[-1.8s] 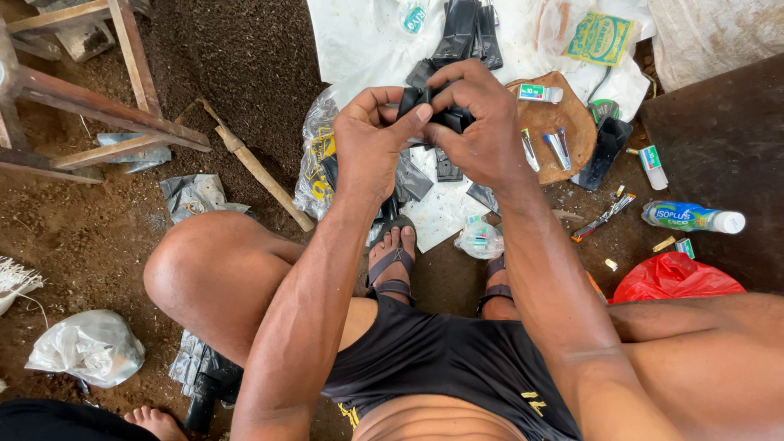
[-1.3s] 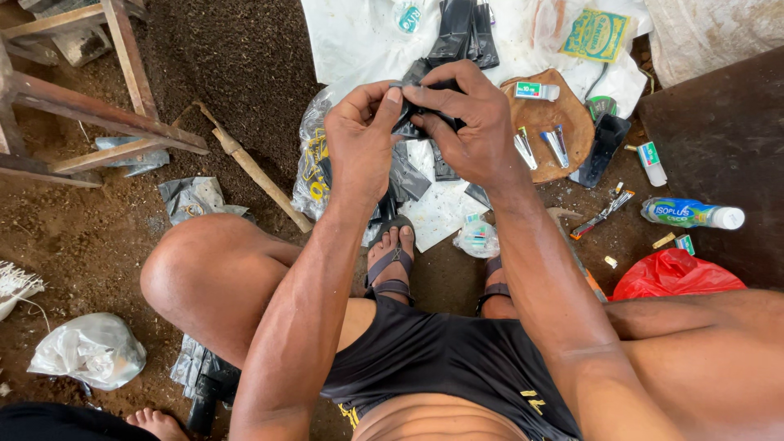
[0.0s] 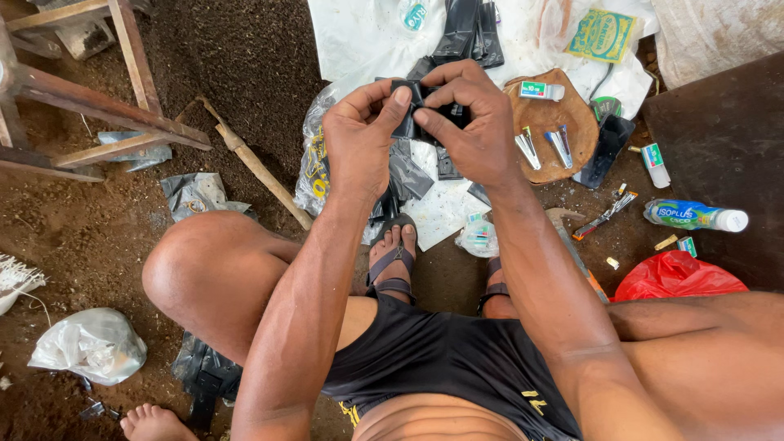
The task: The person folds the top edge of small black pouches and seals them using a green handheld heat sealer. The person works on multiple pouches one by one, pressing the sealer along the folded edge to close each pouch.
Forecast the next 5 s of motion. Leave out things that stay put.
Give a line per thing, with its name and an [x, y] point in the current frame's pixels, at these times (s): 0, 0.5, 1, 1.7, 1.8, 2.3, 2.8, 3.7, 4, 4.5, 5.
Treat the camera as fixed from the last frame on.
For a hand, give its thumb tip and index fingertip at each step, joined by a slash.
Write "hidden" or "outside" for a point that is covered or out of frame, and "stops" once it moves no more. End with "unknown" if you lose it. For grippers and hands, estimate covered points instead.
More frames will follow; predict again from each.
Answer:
left hand: [403, 94]/[402, 87] [412, 99]/[408, 95] [413, 106]/[416, 85] [415, 102]/[404, 109] [416, 103]/[404, 113] [414, 98]/[402, 102] [412, 100]/[401, 88] [420, 101]/[409, 85] [421, 101]/[405, 116] [420, 100]/[403, 109] [415, 97]/[398, 91]
right hand: [414, 117]/[426, 107] [432, 104]/[446, 102] [436, 103]/[449, 104] [436, 102]/[448, 102] [437, 100]/[450, 103] [445, 91]/[449, 82] [411, 128]/[432, 108] [431, 99]/[443, 99] [432, 95]/[444, 101] [447, 86]/[454, 84] [413, 131]/[434, 107]

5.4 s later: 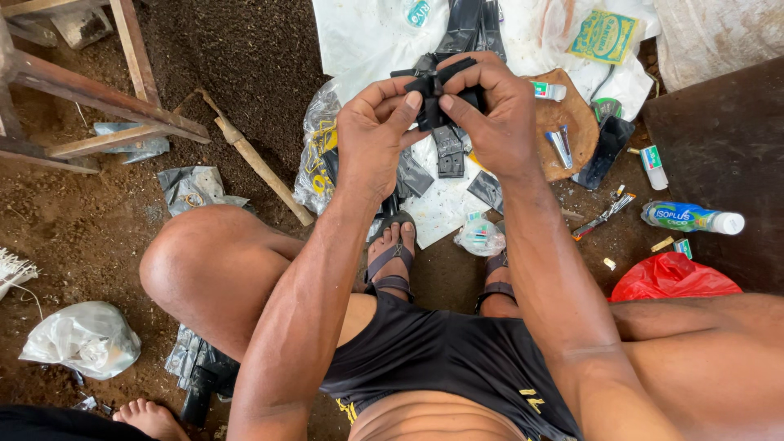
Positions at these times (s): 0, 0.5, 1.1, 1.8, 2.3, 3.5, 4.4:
left hand: [416, 97]/[416, 84] [419, 97]/[416, 88] [419, 96]/[405, 111] [418, 99]/[404, 86] [426, 103]/[420, 86] [427, 99]/[405, 90] [420, 103]/[414, 88]
right hand: [438, 101]/[447, 94] [438, 93]/[448, 95] [448, 86]/[448, 74] [425, 116]/[441, 97] [425, 124]/[445, 94] [464, 86]/[445, 75] [418, 141]/[444, 99]

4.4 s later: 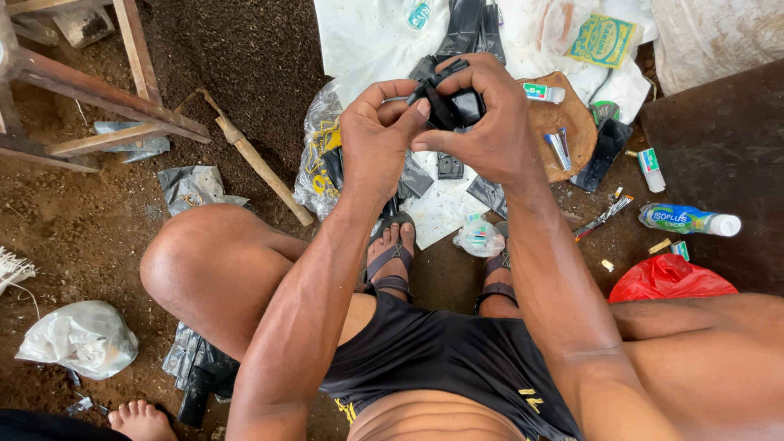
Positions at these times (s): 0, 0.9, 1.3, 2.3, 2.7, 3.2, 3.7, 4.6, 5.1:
stack of black plastic pouches: [446, 98] [442, 97] [437, 98] [442, 98] [432, 86] [418, 97] [425, 101] [418, 80] [384, 77]
left hand: [423, 104]/[417, 89] [429, 107]/[413, 85] [429, 102]/[409, 83] [423, 102]/[411, 88] [362, 69]/[417, 108] [365, 72]/[397, 73] [394, 84]/[415, 72] [428, 106]/[426, 81] [392, 95]/[387, 70]
right hand: [421, 142]/[447, 100] [454, 89]/[455, 78] [466, 88]/[451, 87] [458, 86]/[464, 89] [431, 139]/[432, 139] [504, 103]/[501, 116] [481, 87]/[436, 87] [445, 115]/[445, 92] [447, 116]/[447, 110]

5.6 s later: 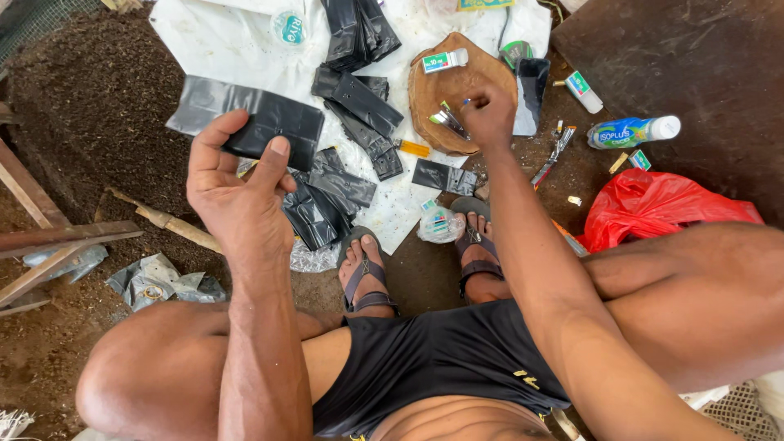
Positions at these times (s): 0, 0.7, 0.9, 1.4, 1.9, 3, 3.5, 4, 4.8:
stack of black plastic pouches: [249, 121] [290, 104] [300, 108] [308, 102] [302, 116] [250, 110] [245, 109] [260, 112] [262, 116]
small green and metal stapler (sealer): [448, 120] [458, 106] [457, 105] [406, 114] [391, 129] [346, 147] [340, 157] [342, 171] [358, 158]
left hand: [285, 141]/[245, 115] [271, 108]/[287, 107] [294, 111]/[307, 107] [321, 116]/[332, 120] [300, 131]/[289, 99] [285, 143]/[226, 99] [293, 154]/[240, 100] [306, 160]/[263, 102] [303, 165]/[258, 112]
right hand: [467, 105]/[468, 97] [472, 112]/[454, 97] [466, 105]/[446, 93] [352, 136]/[370, 123] [348, 131]/[354, 120] [340, 164]/[334, 148] [352, 167]/[322, 143] [349, 180]/[327, 153] [367, 165]/[343, 138]

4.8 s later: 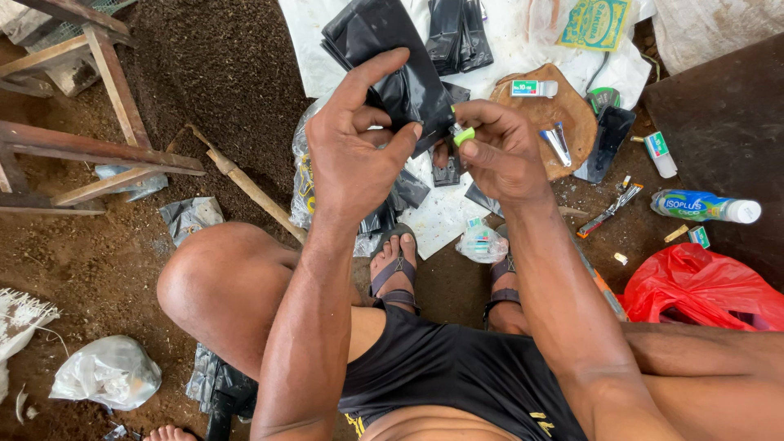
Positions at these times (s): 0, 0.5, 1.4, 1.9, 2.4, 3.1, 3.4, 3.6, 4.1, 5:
stack of black plastic pouches: [390, 71] [390, 74] [396, 71] [401, 75] [404, 73] [425, 93] [407, 85] [404, 86] [405, 76] [359, 58]
small green and metal stapler (sealer): [461, 137] [456, 137] [445, 155] [443, 157] [444, 156] [499, 134] [501, 114] [488, 119] [501, 132] [440, 144]
left hand: [412, 128]/[397, 62] [415, 129]/[404, 60] [412, 114]/[401, 54] [415, 115]/[403, 57] [421, 120]/[409, 58] [411, 141]/[419, 84] [382, 93]/[382, 68] [372, 94]/[337, 35] [397, 109]/[404, 79] [386, 111]/[350, 53]
right hand: [468, 146]/[450, 116] [463, 145]/[448, 119] [452, 159]/[433, 134] [448, 164]/[433, 137] [453, 161]/[438, 133] [452, 144]/[435, 106] [433, 139]/[455, 107] [432, 133]/[456, 132] [452, 121]/[469, 114] [455, 143]/[430, 132]

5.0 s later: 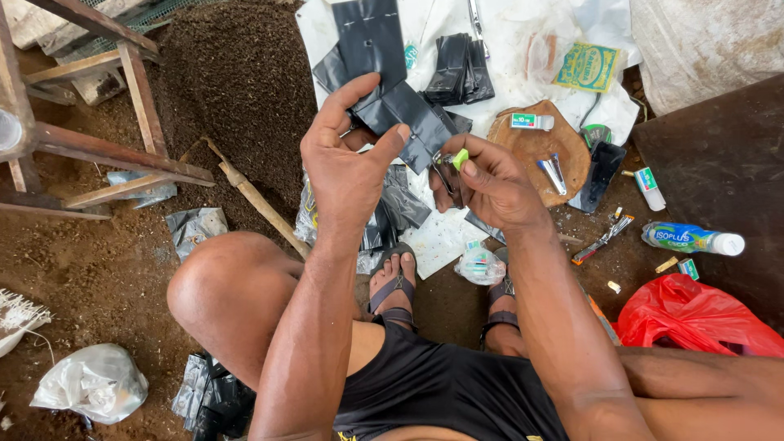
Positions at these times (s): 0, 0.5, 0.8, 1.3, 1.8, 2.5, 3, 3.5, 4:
stack of black plastic pouches: [382, 83] [404, 97] [405, 96] [405, 98] [410, 99] [404, 97] [409, 95] [420, 96] [412, 103]
small green and metal stapler (sealer): [452, 165] [451, 170] [450, 168] [459, 160] [464, 161] [454, 172] [440, 175] [499, 155] [491, 144]
left hand: [404, 133]/[376, 79] [416, 142]/[397, 87] [417, 140]/[400, 88] [420, 143]/[401, 88] [421, 145]/[404, 89] [420, 138]/[400, 83] [422, 141]/[404, 87] [405, 151]/[412, 95] [397, 116]/[413, 90]
right hand: [466, 165]/[442, 154] [460, 172]/[442, 148] [458, 166]/[447, 147] [469, 162]/[452, 144] [476, 159]/[460, 142] [462, 171]/[441, 155] [447, 172]/[434, 161] [464, 168]/[449, 135] [439, 156]/[462, 155]

